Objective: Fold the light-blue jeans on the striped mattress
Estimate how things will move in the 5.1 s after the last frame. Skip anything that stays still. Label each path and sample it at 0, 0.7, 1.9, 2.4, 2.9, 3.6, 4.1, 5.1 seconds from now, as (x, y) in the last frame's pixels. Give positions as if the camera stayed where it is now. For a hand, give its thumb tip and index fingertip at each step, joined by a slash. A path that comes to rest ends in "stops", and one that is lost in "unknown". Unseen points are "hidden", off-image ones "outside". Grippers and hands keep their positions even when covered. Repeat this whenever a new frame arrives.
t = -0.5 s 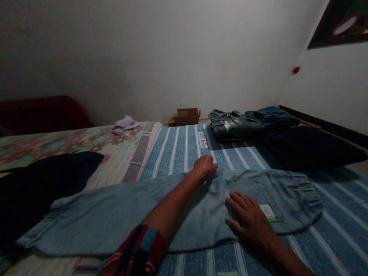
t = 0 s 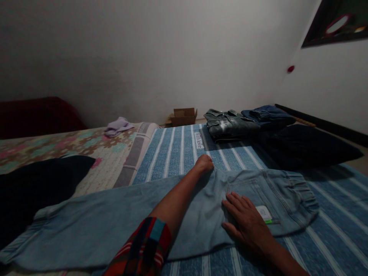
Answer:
light-blue jeans: (185, 216) (187, 215) (189, 217) stops
right hand: (227, 223)/(222, 203) (227, 223)/(222, 204) (228, 223)/(222, 204) (227, 225)/(223, 205) (228, 225)/(224, 206) (208, 172)/(214, 173) (210, 170)/(215, 173) (210, 169)/(214, 172)

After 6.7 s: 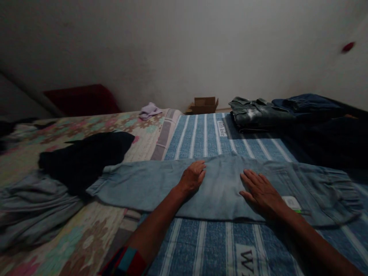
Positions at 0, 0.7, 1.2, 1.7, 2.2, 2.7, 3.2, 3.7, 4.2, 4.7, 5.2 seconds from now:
left hand: (204, 171)/(206, 168) (156, 207)/(153, 217) (172, 212)/(173, 209) (178, 203)/(176, 204) (180, 205)/(179, 209) (182, 215)/(183, 228) (223, 181)/(226, 172) (224, 176)/(224, 165) (240, 173)/(238, 165) (245, 176)/(238, 163) (247, 177)/(236, 163)
right hand: (241, 192)/(240, 177) (243, 194)/(242, 179) (244, 194)/(242, 179) (242, 198)/(242, 177) (236, 214)/(232, 185) (230, 227)/(223, 196) (227, 225)/(221, 190) (233, 200)/(236, 176) (243, 193)/(244, 175) (265, 178)/(273, 166) (266, 179)/(273, 166)

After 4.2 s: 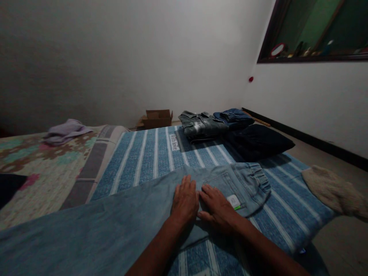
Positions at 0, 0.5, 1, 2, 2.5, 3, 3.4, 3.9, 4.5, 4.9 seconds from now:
left hand: (194, 193)/(193, 183) (201, 194)/(193, 181) (202, 194)/(191, 181) (209, 189)/(195, 177) unknown
right hand: (199, 215)/(199, 193) (218, 189)/(223, 174) (218, 190)/(222, 175) (220, 190)/(225, 176) (213, 187)/(217, 172) (213, 187)/(217, 174) (199, 186)/(200, 173) (195, 190)/(197, 179) (188, 195)/(188, 184) (187, 196)/(188, 185)

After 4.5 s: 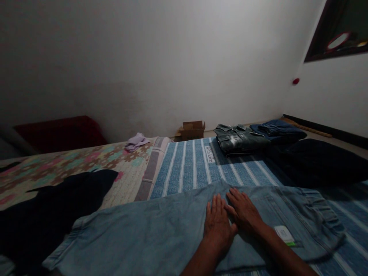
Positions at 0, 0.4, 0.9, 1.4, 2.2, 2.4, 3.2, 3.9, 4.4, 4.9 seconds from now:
left hand: (239, 223)/(224, 200) (238, 224)/(223, 203) (232, 226)/(222, 204) (207, 229)/(205, 213) (186, 224)/(182, 209) (186, 222)/(183, 209) (195, 191)/(189, 197) (193, 185)/(190, 191) (191, 185)/(190, 188) (210, 211)/(209, 196)
right hand: (227, 206)/(226, 195) (226, 207)/(226, 196) (221, 204)/(219, 194) (216, 209)/(216, 197) (217, 210)/(217, 198) (215, 213)/(217, 198) (211, 217)/(215, 197) (211, 218)/(214, 197) (211, 221)/(214, 197) (211, 224)/(214, 200)

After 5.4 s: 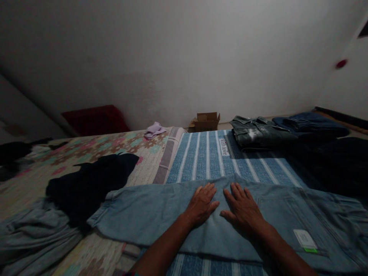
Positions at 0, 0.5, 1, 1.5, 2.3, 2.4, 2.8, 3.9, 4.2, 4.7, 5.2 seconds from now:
left hand: (217, 204)/(219, 190) (204, 203)/(205, 195) (181, 207)/(181, 197) (173, 221)/(175, 213) (164, 257)/(185, 233) (164, 256)/(185, 234) (165, 246)/(184, 230) (174, 246)/(189, 224) (214, 214)/(211, 198) unknown
right hand: (220, 213)/(223, 191) (210, 215)/(215, 194) stops

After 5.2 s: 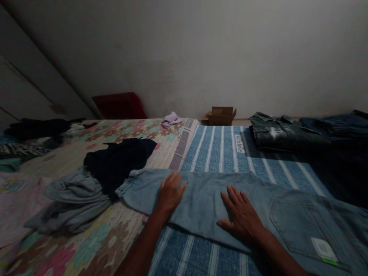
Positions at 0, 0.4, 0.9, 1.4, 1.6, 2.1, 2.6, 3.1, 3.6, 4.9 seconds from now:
left hand: (183, 186)/(181, 178) (131, 182)/(127, 184) (133, 182)/(129, 186) (135, 180)/(128, 181) (133, 179)/(127, 184) (127, 177)/(122, 179) (131, 179)/(130, 179) (212, 199)/(214, 189) (221, 208)/(217, 189) (214, 194)/(210, 180)

